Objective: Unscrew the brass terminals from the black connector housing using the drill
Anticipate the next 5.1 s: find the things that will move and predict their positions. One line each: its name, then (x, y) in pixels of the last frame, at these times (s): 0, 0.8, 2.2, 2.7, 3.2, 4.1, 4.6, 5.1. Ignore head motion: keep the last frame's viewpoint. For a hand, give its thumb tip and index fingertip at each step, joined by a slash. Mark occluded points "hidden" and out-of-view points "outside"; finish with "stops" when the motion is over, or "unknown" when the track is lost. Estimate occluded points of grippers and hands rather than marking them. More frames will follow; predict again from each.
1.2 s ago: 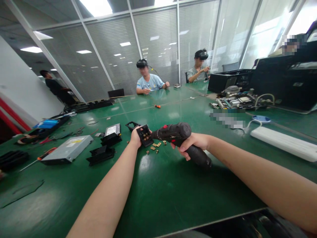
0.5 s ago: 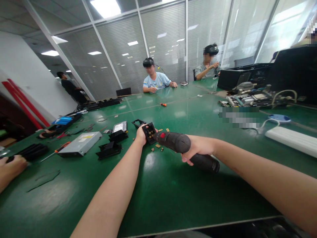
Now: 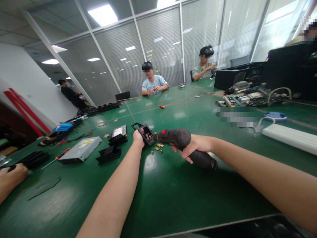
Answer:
black cordless drill: (183, 142) (185, 139) (196, 140) (198, 144) (197, 145) (201, 140) (203, 135) (195, 125)
left hand: (144, 129)/(144, 127) (138, 128)/(139, 127) unknown
right hand: (183, 159)/(176, 151) (187, 153)/(178, 149) (190, 126)/(188, 124) (190, 126)/(188, 121) (190, 126)/(188, 121) (188, 130)/(187, 121) (184, 147)/(180, 138) (183, 144)/(180, 141)

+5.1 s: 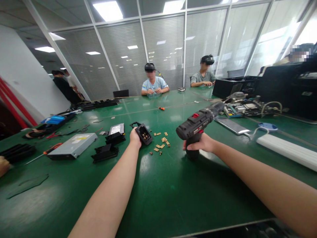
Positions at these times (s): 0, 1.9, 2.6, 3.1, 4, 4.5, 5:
black cordless drill: (196, 129) (193, 125) (193, 130) (189, 130) (205, 124) (202, 122) (198, 122)
right hand: (183, 147)/(180, 143) (187, 133)/(190, 134) (185, 137)/(186, 141) (181, 135)/(182, 136) (199, 129)/(201, 130) (198, 129)/(200, 127) (200, 123)/(195, 123)

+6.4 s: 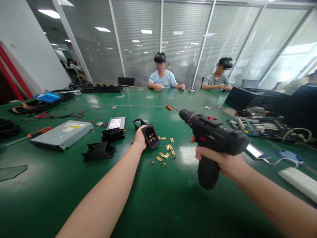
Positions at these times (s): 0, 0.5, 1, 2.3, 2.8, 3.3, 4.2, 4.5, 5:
black cordless drill: (211, 142) (203, 148) (196, 154) (192, 158) (194, 161) (199, 157) (197, 159) (197, 160) (197, 162)

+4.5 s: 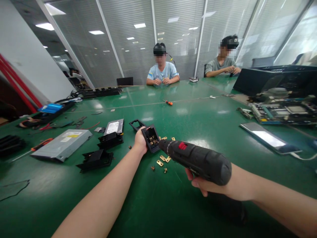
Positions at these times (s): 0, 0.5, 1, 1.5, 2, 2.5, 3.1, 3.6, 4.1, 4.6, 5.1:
right hand: (191, 189)/(176, 154) (191, 193)/(178, 146) (190, 192)/(176, 148) (190, 194)/(175, 160) (189, 194)/(175, 145) (189, 194)/(176, 149) (190, 195)/(177, 148) (190, 196)/(177, 146) (190, 195)/(175, 145) (190, 196)/(173, 141) (192, 199)/(171, 145)

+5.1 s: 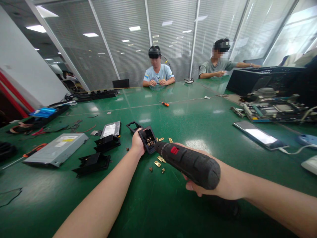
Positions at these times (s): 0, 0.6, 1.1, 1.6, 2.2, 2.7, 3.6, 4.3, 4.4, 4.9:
black cordless drill: (193, 169) (194, 170) (194, 170) (196, 166) (196, 168) (196, 167) (199, 163) (197, 166) stops
right hand: (189, 197)/(167, 145) (190, 198)/(168, 145) (190, 197)/(173, 150) (189, 195)/(194, 183) (188, 194)/(194, 183) (187, 195)/(189, 181) (193, 196)/(178, 170) (191, 200)/(173, 174) (191, 200)/(172, 173) (196, 202)/(178, 177)

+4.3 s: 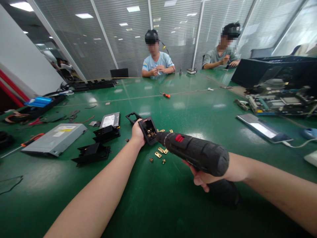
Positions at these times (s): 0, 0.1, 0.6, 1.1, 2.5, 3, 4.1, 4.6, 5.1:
right hand: (192, 190)/(173, 165) (192, 190)/(173, 163) (196, 192)/(178, 167) (195, 193)/(179, 163) (193, 191)/(188, 170) (195, 194)/(186, 169) (196, 190)/(186, 170) (196, 193)/(186, 174) (195, 192)/(176, 168)

